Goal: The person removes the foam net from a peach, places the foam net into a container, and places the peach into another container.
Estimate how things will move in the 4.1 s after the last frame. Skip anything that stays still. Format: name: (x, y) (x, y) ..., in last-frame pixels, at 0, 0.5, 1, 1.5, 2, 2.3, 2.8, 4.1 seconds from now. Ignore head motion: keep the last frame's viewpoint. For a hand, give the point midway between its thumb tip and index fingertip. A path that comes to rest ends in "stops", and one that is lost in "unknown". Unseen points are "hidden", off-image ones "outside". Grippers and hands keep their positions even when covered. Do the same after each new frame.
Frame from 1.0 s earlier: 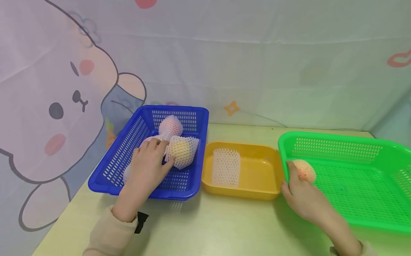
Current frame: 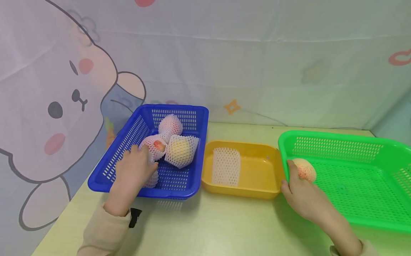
yellow-red peach: (141, 173) (141, 173) (143, 174) (144, 174) (145, 174) (145, 174) (144, 172) (159, 157)
white foam net: (142, 176) (142, 176) (143, 175) (144, 174) (145, 174) (145, 174) (144, 173) (159, 159)
left hand: (154, 155) (150, 156) (152, 162) (154, 166) (153, 167) (153, 167) (153, 166) (163, 153)

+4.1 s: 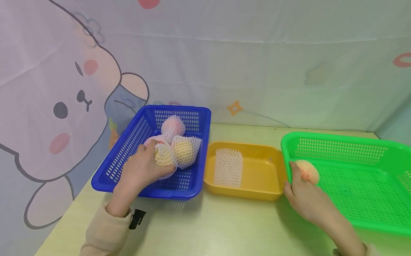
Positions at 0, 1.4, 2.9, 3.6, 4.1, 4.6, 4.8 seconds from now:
yellow-red peach: (162, 157) (182, 153) (194, 160) (217, 176) (229, 186) stops
white foam net: (162, 159) (183, 155) (195, 162) (219, 178) (231, 188) stops
left hand: (166, 154) (187, 149) (200, 154) (219, 169) (229, 176) stops
right hand: (282, 168) (282, 168) (280, 167) (269, 175) (253, 188) stops

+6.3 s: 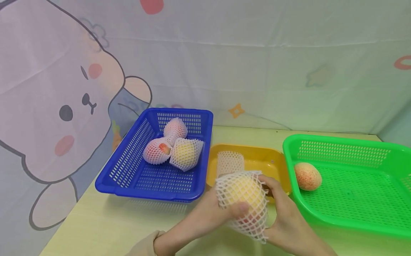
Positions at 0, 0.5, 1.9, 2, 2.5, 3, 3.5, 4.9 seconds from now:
yellow-red peach: (245, 196) (248, 195) (261, 188) (262, 188) (266, 184) (275, 178) (290, 177) (315, 186)
white foam net: (242, 201) (243, 200) (244, 192) (244, 192) (242, 189) (237, 185) (236, 176) (253, 164)
left hand: (244, 187) (241, 185) (231, 178) (231, 177) (229, 175) (225, 172) (223, 166) (249, 162)
right hand: (247, 200) (248, 198) (256, 186) (258, 185) (262, 182) (271, 172) (284, 175) (305, 181)

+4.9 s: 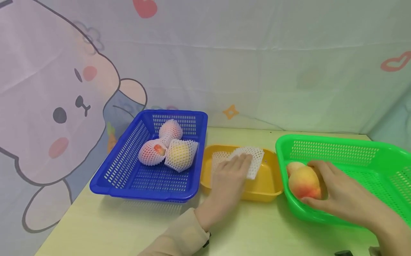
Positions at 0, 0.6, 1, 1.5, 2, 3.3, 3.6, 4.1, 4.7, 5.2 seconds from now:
yellow-red peach: (305, 184) (310, 191) (311, 193) (310, 193) (310, 195) (307, 197) (314, 198) stops
white foam net: (245, 164) (245, 163) (245, 164) (244, 171) (249, 173) stops
left hand: (243, 161) (245, 158) (246, 160) (248, 167) (260, 174) unknown
right hand: (296, 179) (299, 187) (301, 187) (301, 189) (302, 191) (299, 187) (299, 183) (300, 181) (299, 179) (291, 179)

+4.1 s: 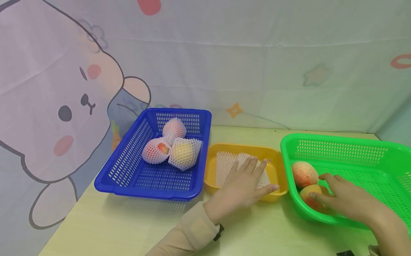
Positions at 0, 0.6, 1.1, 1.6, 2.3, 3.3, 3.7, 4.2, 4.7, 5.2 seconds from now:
right hand: (306, 181) (304, 179) (297, 178) (290, 177) (277, 172) (281, 171) stops

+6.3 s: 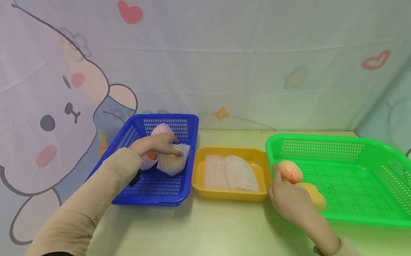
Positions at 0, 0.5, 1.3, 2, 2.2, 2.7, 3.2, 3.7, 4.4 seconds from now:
yellow peach in white foam net: (173, 159) (174, 160) (172, 163) (171, 165) (170, 166) (169, 160) (171, 150) (178, 149) (189, 154)
left hand: (181, 147) (184, 148) (183, 154) (183, 156) (183, 156) (180, 149) (180, 140) (184, 140) (194, 147)

